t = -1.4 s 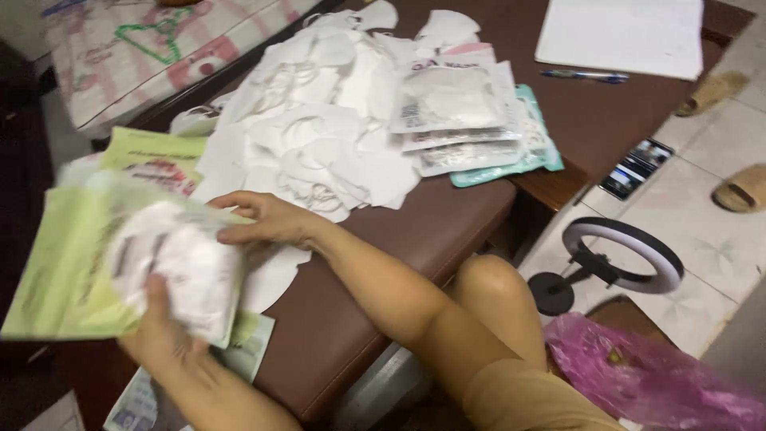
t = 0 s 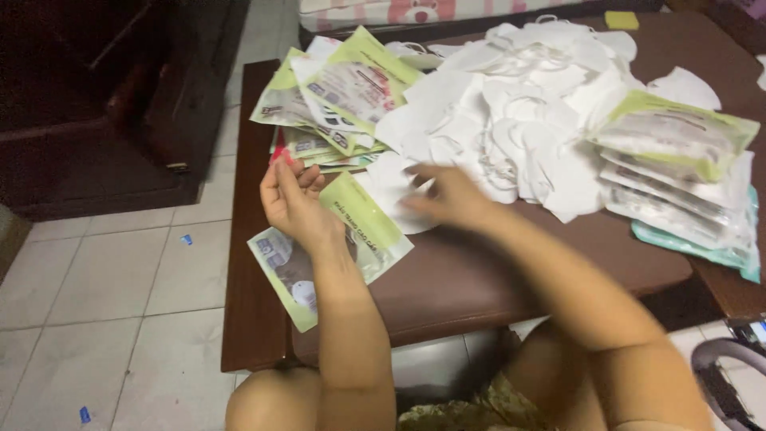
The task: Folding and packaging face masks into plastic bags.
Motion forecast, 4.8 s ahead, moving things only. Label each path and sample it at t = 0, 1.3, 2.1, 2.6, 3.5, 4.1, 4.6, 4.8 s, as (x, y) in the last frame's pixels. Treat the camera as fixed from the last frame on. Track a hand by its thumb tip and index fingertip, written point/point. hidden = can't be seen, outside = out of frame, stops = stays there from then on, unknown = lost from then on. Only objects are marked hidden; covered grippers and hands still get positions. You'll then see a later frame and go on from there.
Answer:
stack of white face masks: hidden hidden (390, 171) (338, 174) (348, 175) (353, 171) (393, 205) (381, 188)
white face mask: hidden hidden hidden hidden (398, 191) (424, 161) hidden hidden
left hand: (277, 166)/(277, 161) (273, 169)/(276, 162) (320, 150)/(312, 139) (314, 160)/(305, 155) (329, 165)/(319, 152) (324, 168)/(339, 150) (358, 168)/(374, 176) (358, 168)/(355, 165)
right hand: (407, 203)/(409, 173) (405, 185)/(398, 157) (421, 155)/(409, 155) (437, 165)/(444, 147) (406, 228)/(392, 199) (425, 172)/(431, 124) (401, 179)/(406, 169) (406, 146)/(411, 149)

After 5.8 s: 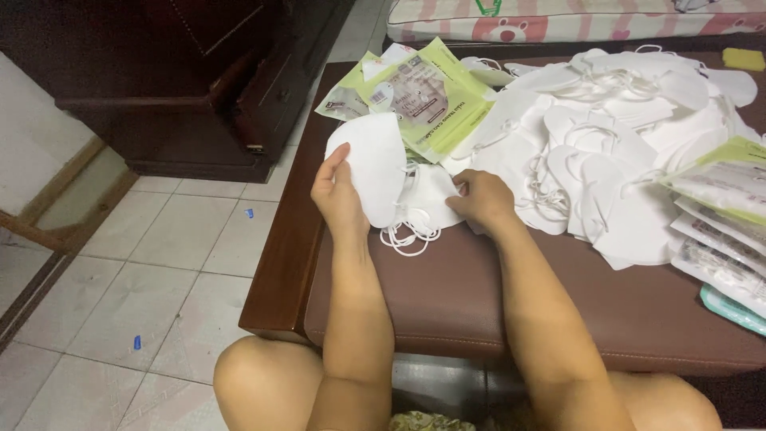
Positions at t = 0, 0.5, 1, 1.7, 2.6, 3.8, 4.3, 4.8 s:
stack of white face masks: (371, 162) (423, 185) (368, 159) (373, 163) (364, 161) (389, 167) (356, 161) (410, 189)
white face mask: hidden hidden (419, 202) (452, 180) hidden hidden hidden hidden
white face mask: hidden hidden hidden hidden hidden (429, 214) (460, 157) hidden
left hand: (345, 163)/(348, 143) (405, 163)/(405, 161) (342, 165)/(340, 145) (348, 165)/(349, 146) (339, 149)/(334, 156) (355, 166)/(352, 150) (328, 165)/(324, 148) (388, 163)/(387, 168)
right hand: (453, 203)/(459, 185) (440, 183)/(446, 168) (419, 204)/(439, 170) (474, 167)/(475, 160) (425, 209)/(434, 183) (436, 208)/(443, 197) (478, 156)/(487, 138) (433, 172)/(440, 154)

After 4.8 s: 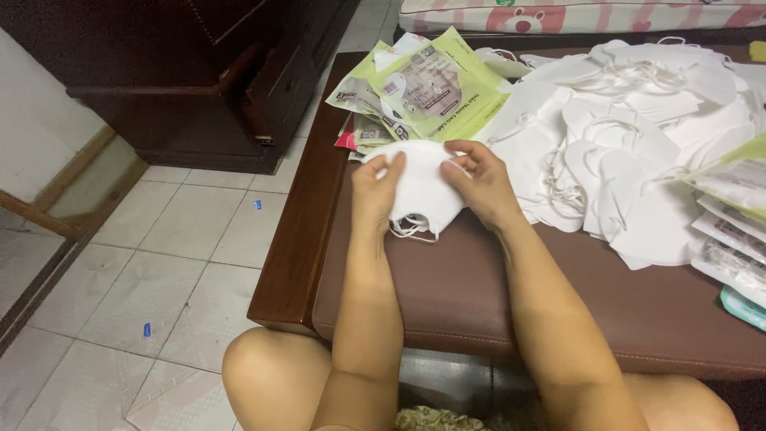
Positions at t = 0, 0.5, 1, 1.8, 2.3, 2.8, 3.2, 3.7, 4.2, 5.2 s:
stack of white face masks: (419, 183) (366, 151) (373, 155) (432, 172) (439, 179) (413, 165) (418, 169) (409, 167) (407, 163) (415, 170)
small bunch of white face masks: (428, 198) (429, 197) (467, 149) hidden hidden hidden hidden hidden hidden hidden
white face mask: hidden hidden hidden hidden hidden hidden (502, 175) (500, 132) (493, 115) hidden
left hand: (397, 156)/(396, 161) (320, 148)/(329, 149) (341, 144)/(348, 152) (395, 149)/(402, 153) (396, 148)/(408, 156) (372, 140)/(376, 148) (379, 144)/(382, 154) (373, 146)/(375, 151) (378, 145)/(378, 146) (389, 150)/(380, 150)
right hand: (443, 167)/(451, 148) (438, 200)/(455, 177) (484, 152)/(492, 147) (466, 157)/(466, 161) (463, 161)/(471, 166) (480, 154)/(483, 147) (508, 174)/(542, 130) (545, 127)/(553, 126) (527, 129)/(534, 136) (502, 183)/(504, 166)

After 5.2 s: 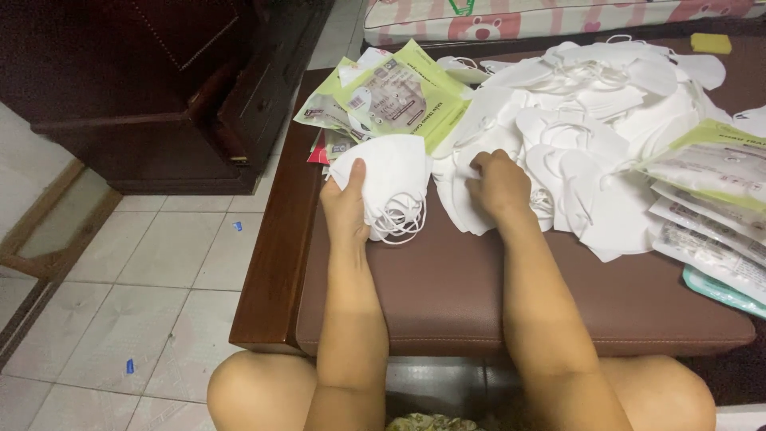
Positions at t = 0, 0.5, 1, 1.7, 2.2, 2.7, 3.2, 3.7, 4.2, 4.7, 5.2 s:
stack of white face masks: (388, 178) (382, 174) (400, 176) (403, 185) (404, 190) (410, 204) (411, 238) stops
stack of white face masks: hidden hidden hidden hidden hidden (453, 159) (440, 192) (445, 189) (425, 192) (408, 174) (412, 165)
white face mask: (467, 186) (439, 164) hidden hidden hidden hidden hidden hidden hidden hidden hidden
left hand: (360, 161)/(353, 161) (369, 160)/(364, 157) (374, 160)/(370, 162) (378, 164)/(363, 153) (380, 187)/(397, 175) (399, 169)/(398, 162) (412, 166)/(415, 163) (430, 179)/(422, 159) (413, 178)/(409, 168) (398, 171)/(391, 164) (409, 165)/(402, 163)
right hand: (474, 184)/(475, 168) (458, 141)/(472, 128) (425, 172)/(433, 181) (491, 154)/(494, 147) (487, 173)/(484, 169) (493, 134)/(497, 133) (459, 151)/(458, 152) (474, 149)/(473, 147) (435, 164)/(446, 162) (404, 214)/(400, 168) (404, 193)/(407, 163)

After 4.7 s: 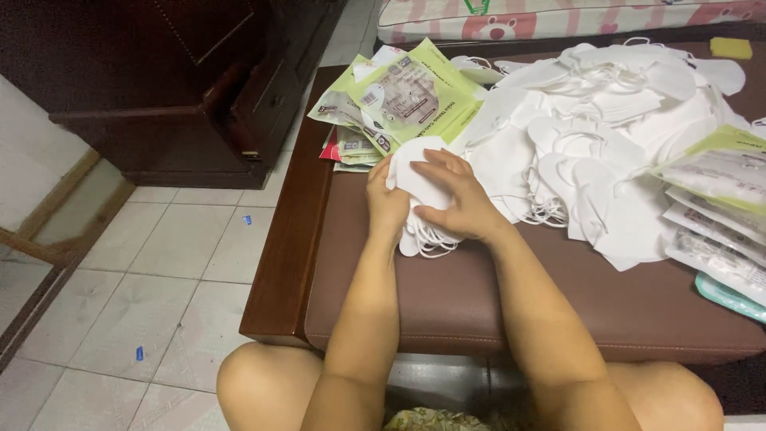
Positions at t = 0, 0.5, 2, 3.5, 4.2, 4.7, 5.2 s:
stack of white face masks: (420, 174) (424, 164) (426, 176) (401, 162) (424, 179) (400, 163) (382, 153)
left hand: (410, 170)/(403, 162) (422, 164)/(414, 162) (398, 168)/(394, 164) (376, 157)/(372, 149) (395, 159)/(393, 158) (378, 154)/(374, 144) (354, 155)/(371, 147)
right hand: (415, 214)/(412, 167) (416, 192)/(419, 163) (524, 156)/(529, 143) (521, 130)/(523, 134) (461, 173)/(468, 152) (465, 149)/(472, 147) (426, 212)/(445, 170)

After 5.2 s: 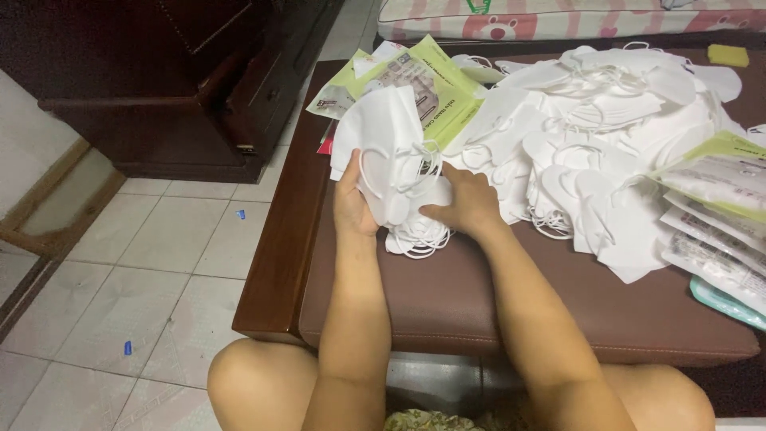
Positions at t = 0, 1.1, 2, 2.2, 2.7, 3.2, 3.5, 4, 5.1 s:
stack of white face masks: (383, 150) (381, 161) (420, 174) (421, 175) (390, 151) (394, 152) (395, 152) (382, 154) (391, 157)
left hand: (355, 152)/(372, 143) (367, 154)/(345, 146) (408, 166)/(377, 132) (411, 167)/(369, 129) (370, 156)/(364, 144) (374, 158)/(368, 145) (376, 157)/(370, 146) (378, 162)/(375, 150) (379, 154)/(369, 153)
right hand: (425, 210)/(445, 169) (480, 153)/(485, 146) (433, 161)/(475, 133) (428, 170)/(458, 140) (446, 162)/(465, 141) (433, 207)/(450, 175) (444, 203)/(451, 180) (506, 137)/(512, 134) (434, 207)/(447, 176)

